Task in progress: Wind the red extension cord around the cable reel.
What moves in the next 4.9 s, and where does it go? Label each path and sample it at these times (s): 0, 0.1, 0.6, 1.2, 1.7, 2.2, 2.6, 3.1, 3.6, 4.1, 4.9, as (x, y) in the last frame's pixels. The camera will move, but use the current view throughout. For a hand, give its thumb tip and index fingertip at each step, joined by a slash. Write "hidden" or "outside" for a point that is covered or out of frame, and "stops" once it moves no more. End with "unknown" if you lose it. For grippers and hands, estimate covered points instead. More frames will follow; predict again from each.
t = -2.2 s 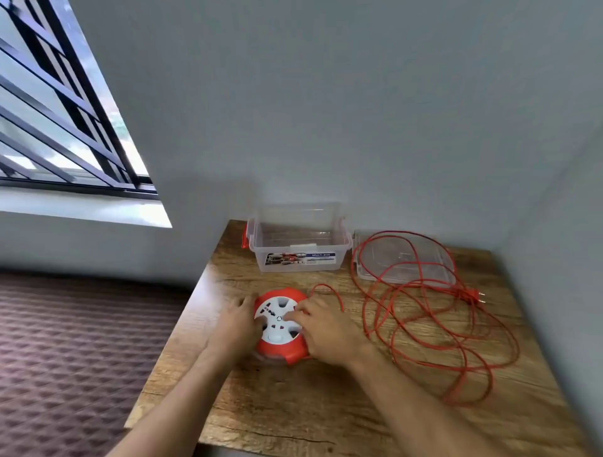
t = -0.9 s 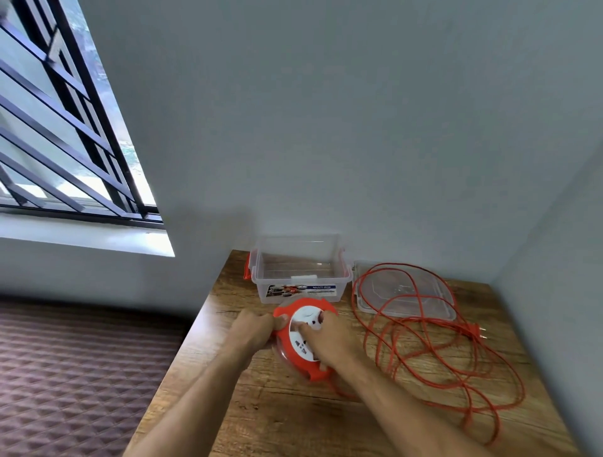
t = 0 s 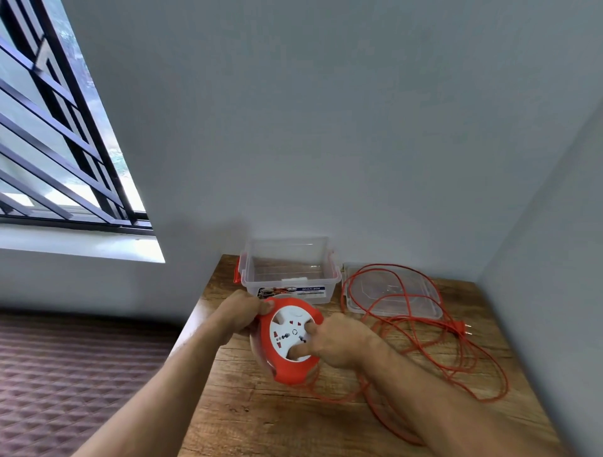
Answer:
red and white cable reel: (290, 339) (291, 333) (292, 335) (298, 333) (294, 334) (289, 330) (282, 332) (282, 326) (315, 301) (306, 294) (302, 310)
red extension cord with plug: (424, 344) (425, 343) (424, 344) (423, 343) (422, 344) (417, 338) (414, 334) (416, 334) (422, 337) stops
left hand: (272, 303)/(270, 309) (272, 300)/(269, 307) (274, 303)/(271, 317) (283, 304)/(288, 310) (274, 297)/(276, 302) (282, 285)/(281, 288) (286, 285)/(286, 290) (289, 279)/(288, 292) (311, 289)/(301, 284) (289, 275)/(289, 282) (295, 275)/(289, 290)
right hand: (313, 349)/(285, 348) (310, 347)/(283, 340) (296, 330)/(281, 310) (296, 345)/(293, 306) (299, 331)/(303, 307) (316, 334)/(278, 336) (316, 340)/(283, 345) (295, 341)/(267, 322) (308, 289)/(330, 283) (320, 303)/(310, 284) (302, 321)/(293, 284)

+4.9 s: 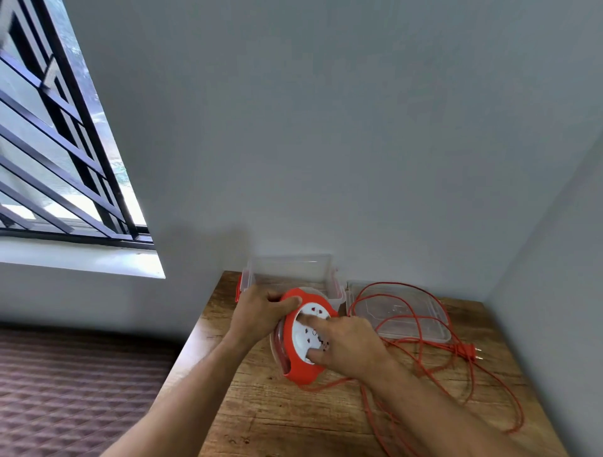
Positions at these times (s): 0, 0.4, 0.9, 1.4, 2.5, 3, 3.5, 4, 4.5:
red and white cable reel: (306, 335) (316, 328) (304, 342) (316, 326) (305, 346) (321, 336) (323, 316) (314, 332) (305, 357)
red extension cord with plug: (434, 362) (434, 363) (423, 398) (443, 373) (441, 374) (439, 373) (446, 379) (424, 405) (412, 405)
left hand: (299, 297)/(292, 312) (307, 306)/(302, 307) (298, 299)/(301, 308) (302, 291)/(296, 307) (304, 304)/(305, 305) (313, 314)/(309, 301) (300, 280)/(295, 306) (304, 285)/(304, 305) (314, 301)/(302, 319)
right hand: (307, 346)/(297, 307) (315, 314)/(314, 325) (338, 344)/(303, 348) (313, 332)/(318, 288) (317, 361)/(291, 339) (320, 319)/(325, 329) (331, 306)/(339, 286) (347, 345)/(307, 335) (334, 369)/(296, 365)

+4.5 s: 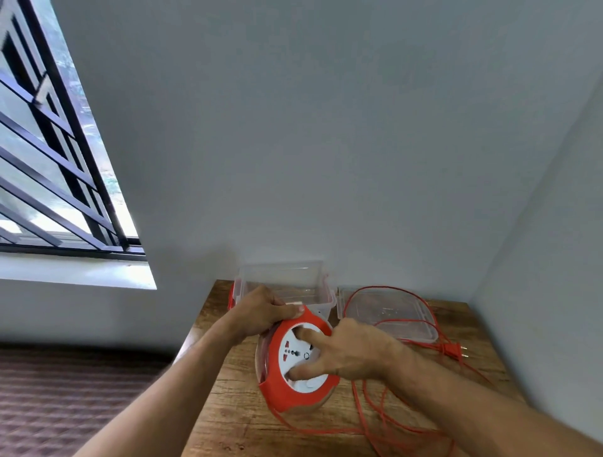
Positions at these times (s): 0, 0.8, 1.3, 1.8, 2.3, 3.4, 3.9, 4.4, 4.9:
red and white cable reel: (298, 359) (297, 337) (295, 368) (310, 336) (300, 341) (312, 308) (300, 345) (312, 327) (307, 329)
red extension cord with plug: (400, 400) (422, 370) (406, 416) (427, 377) (425, 373) (424, 365) (414, 402) (425, 369) (421, 373)
left hand: (305, 304)/(294, 323) (283, 298)/(280, 319) (296, 315)/(289, 334) (301, 305)/(287, 328) (287, 302)/(282, 324) (299, 277)/(295, 291) (298, 297)/(291, 317) (302, 286)/(292, 309) (290, 290)/(292, 307)
right hand: (326, 370)/(289, 367) (320, 339)/(304, 319) (325, 379)/(290, 378) (304, 321)/(322, 318) (327, 359)/(293, 350) (304, 290)/(323, 288) (337, 343)/(296, 356) (309, 334)/(304, 292) (330, 336)/(313, 317)

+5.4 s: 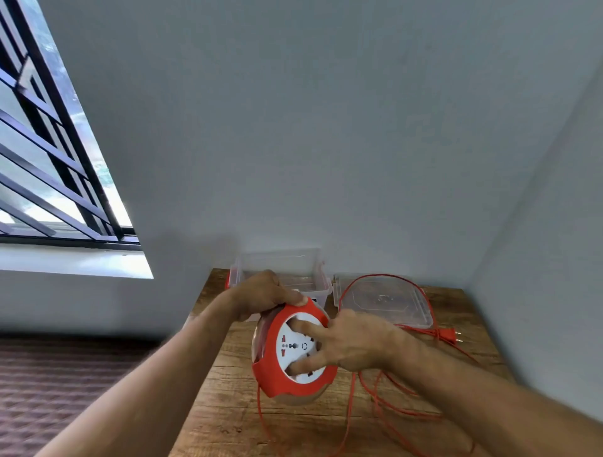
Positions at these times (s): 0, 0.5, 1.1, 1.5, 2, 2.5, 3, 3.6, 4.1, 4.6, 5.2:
red and white cable reel: (295, 350) (313, 317) (297, 351) (299, 354) (320, 306) (312, 304) (312, 328) (325, 306) (303, 316) (310, 312) (319, 286)
red extension cord with plug: (405, 394) (428, 356) (410, 398) (423, 358) (420, 357) (417, 359) (412, 399) (463, 352) (405, 399) (399, 394) (384, 389)
left hand: (305, 298)/(293, 311) (304, 285)/(293, 301) (297, 300)/(288, 319) (308, 303)/(299, 317) (316, 293)/(305, 284) (304, 274)/(291, 300) (320, 284)/(312, 299) (320, 281)/(304, 301) (292, 270)/(293, 291) (308, 267)/(304, 287) (301, 250)/(303, 268)
right hand: (324, 354)/(286, 363) (304, 309)/(325, 286) (341, 349)/(296, 358) (319, 374)/(285, 355) (323, 294)/(318, 308) (330, 302)/(330, 289) (334, 350)/(305, 331) (324, 287)/(325, 300) (335, 326)/(300, 315) (329, 335)/(305, 312) (328, 285)/(330, 290)

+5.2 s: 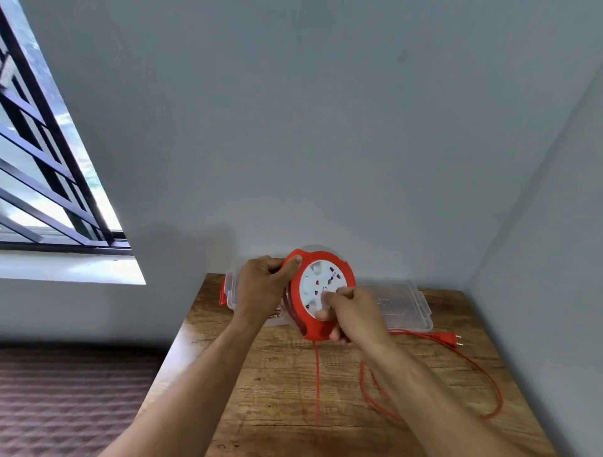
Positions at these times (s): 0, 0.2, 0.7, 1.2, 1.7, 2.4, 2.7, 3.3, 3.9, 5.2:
red and white cable reel: (318, 293) (309, 300) (299, 329) (325, 314) (306, 320) (306, 335) (324, 316) (313, 317) (314, 340) (317, 319)
red extension cord with plug: (386, 400) (394, 402) (395, 415) (473, 363) (389, 413) (427, 356) (448, 368) (362, 392) (361, 414) (355, 391)
left hand: (298, 256)/(300, 275) (294, 258)/(288, 283) (306, 281)/(302, 294) (320, 286)/(301, 308) (298, 276)/(292, 294) (310, 287)/(304, 299) (316, 286)/(301, 303) (304, 281)/(297, 297) (320, 294)/(315, 302) (310, 282)/(309, 293)
right hand: (326, 292)/(329, 297) (327, 315)/(308, 291) (317, 353)/(287, 327) (319, 302)/(332, 295) (341, 346)/(305, 334) (325, 359)/(298, 335) (316, 304)/(334, 297) (345, 341)/(310, 320) (339, 370)/(311, 340) (341, 331)/(323, 310)

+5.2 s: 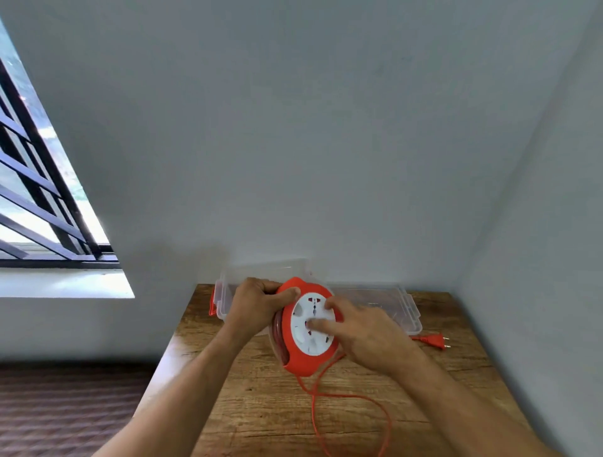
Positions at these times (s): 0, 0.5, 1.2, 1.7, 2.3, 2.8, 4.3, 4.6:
red and white cable reel: (305, 326) (298, 359) (321, 320) (299, 355) (317, 318) (313, 329) (303, 323) (300, 327)
red extension cord with plug: (344, 396) (311, 431) (391, 338) (330, 411) (346, 388) (347, 400) (295, 407) (297, 398)
left hand: (298, 289)/(297, 301) (312, 306)/(294, 320) (320, 296)/(310, 297) (304, 307)/(295, 319) (310, 283)/(308, 292) (297, 295)/(296, 307) (292, 287)/(295, 289) (288, 292)/(290, 293)
right hand: (330, 337)/(311, 316) (326, 372)/(290, 365) (316, 304)/(327, 314) (339, 364)/(297, 365) (309, 327)/(319, 286) (317, 321)/(326, 310) (292, 325)/(308, 290) (289, 313)/(320, 299)

